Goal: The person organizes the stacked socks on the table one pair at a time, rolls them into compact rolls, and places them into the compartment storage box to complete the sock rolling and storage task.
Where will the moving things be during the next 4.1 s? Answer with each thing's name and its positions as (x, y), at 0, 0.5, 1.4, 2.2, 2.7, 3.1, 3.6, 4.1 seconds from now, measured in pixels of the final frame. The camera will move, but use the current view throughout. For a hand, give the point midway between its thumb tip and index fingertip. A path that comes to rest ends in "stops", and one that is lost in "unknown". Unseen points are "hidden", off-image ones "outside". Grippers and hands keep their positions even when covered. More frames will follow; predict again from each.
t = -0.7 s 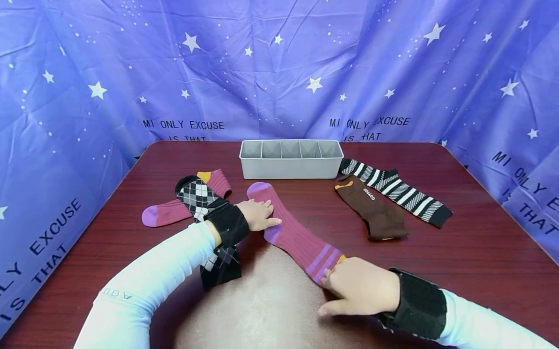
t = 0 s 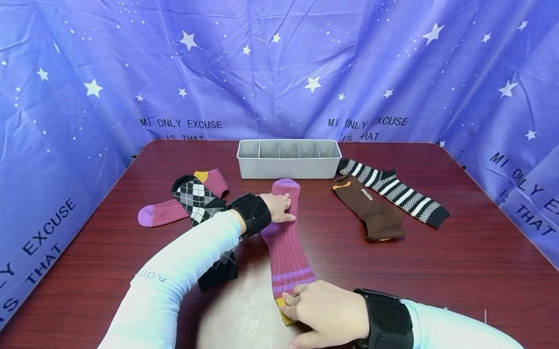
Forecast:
pink sock with purple toe and yellow cuff: (286, 246) (286, 245) (288, 242) (290, 238) stops
left hand: (301, 209) (303, 207) (310, 206) (291, 259) (283, 303) (281, 306) (280, 295) (285, 281)
right hand: (295, 333) (287, 328) (283, 333) (314, 279) (315, 305) (316, 306) (316, 299) (310, 291)

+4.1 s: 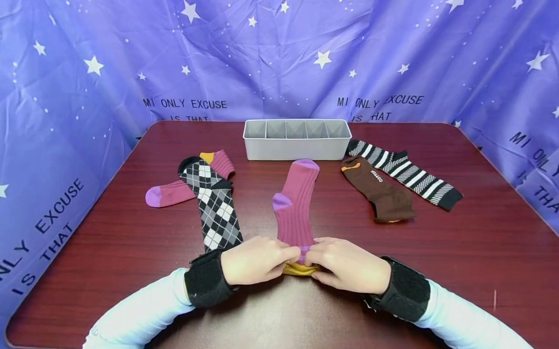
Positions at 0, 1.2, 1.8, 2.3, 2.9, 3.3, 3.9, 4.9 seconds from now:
left hand: (293, 265) (290, 269) (292, 260) (291, 255) (291, 266) (292, 255) (294, 249) (290, 245)
right hand: (318, 275) (321, 270) (322, 265) (318, 260) (322, 266) (318, 261) (316, 249) (311, 255)

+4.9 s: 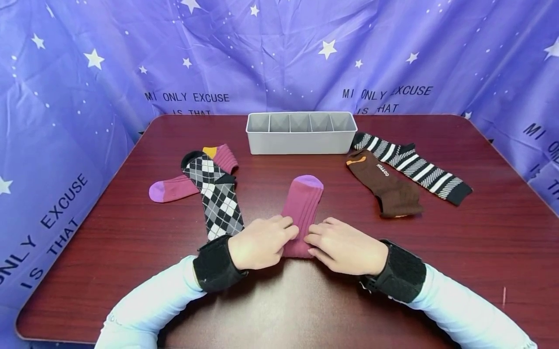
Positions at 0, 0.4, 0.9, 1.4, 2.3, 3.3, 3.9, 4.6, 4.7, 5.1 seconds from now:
pink sock with purple toe and yellow cuff: (300, 219) (301, 216) (300, 217) (298, 223) (299, 221) (299, 238) (301, 235) (300, 249) (300, 248) (304, 247)
left hand: (293, 242) (295, 242) (293, 244) (298, 244) (302, 243) (304, 244) (302, 242) (304, 243) (306, 241) (307, 248)
right hand: (316, 251) (314, 245) (314, 251) (314, 252) (315, 235) (314, 251) (314, 241) (319, 257) (319, 255) (320, 248)

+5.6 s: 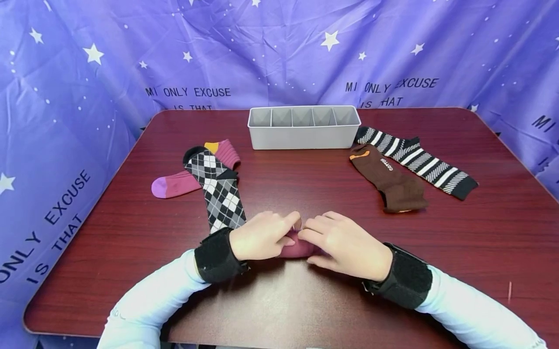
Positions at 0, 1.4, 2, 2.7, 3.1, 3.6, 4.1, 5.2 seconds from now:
pink sock with purple toe and yellow cuff: (298, 246) (297, 241) (285, 236) (281, 234) (321, 164) (352, 103) (347, 108) (337, 118)
left hand: (304, 239) (298, 239) (294, 239) (291, 236) (295, 160) (257, 119) (260, 125) (258, 124)
right hand: (311, 252) (310, 244) (299, 240) (299, 234) (338, 171) (365, 102) (359, 108) (351, 116)

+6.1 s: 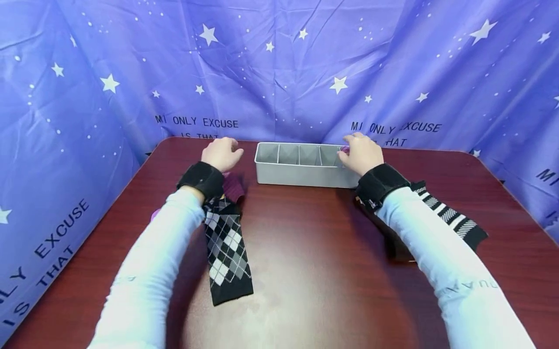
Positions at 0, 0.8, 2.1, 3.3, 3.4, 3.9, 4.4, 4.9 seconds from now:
black and gray argyle sock: (224, 234) (220, 237) (299, 260) (323, 261) (322, 255) (322, 250) (336, 265) (325, 258)
left hand: (248, 149) (200, 183) (283, 185) (313, 216) (312, 213) (313, 207) (330, 249) (309, 314)
right hand: (347, 149) (254, 310) outside outside outside (328, 347) (333, 321) (337, 319)

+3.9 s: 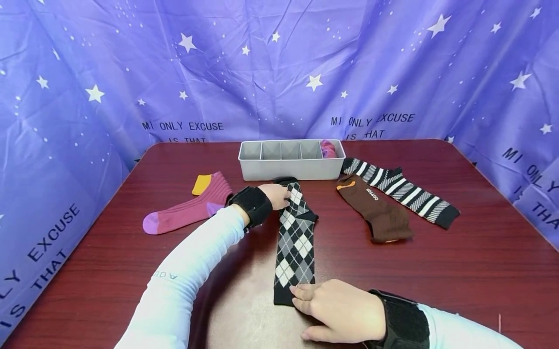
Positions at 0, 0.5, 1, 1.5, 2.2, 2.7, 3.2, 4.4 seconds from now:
left hand: (298, 201) (302, 232) (286, 294) (282, 297) (286, 283) (287, 286) (285, 276) (291, 292)
right hand: (304, 321) (305, 296) (313, 296) (315, 301) (312, 287) (313, 281) (306, 294) (310, 288)

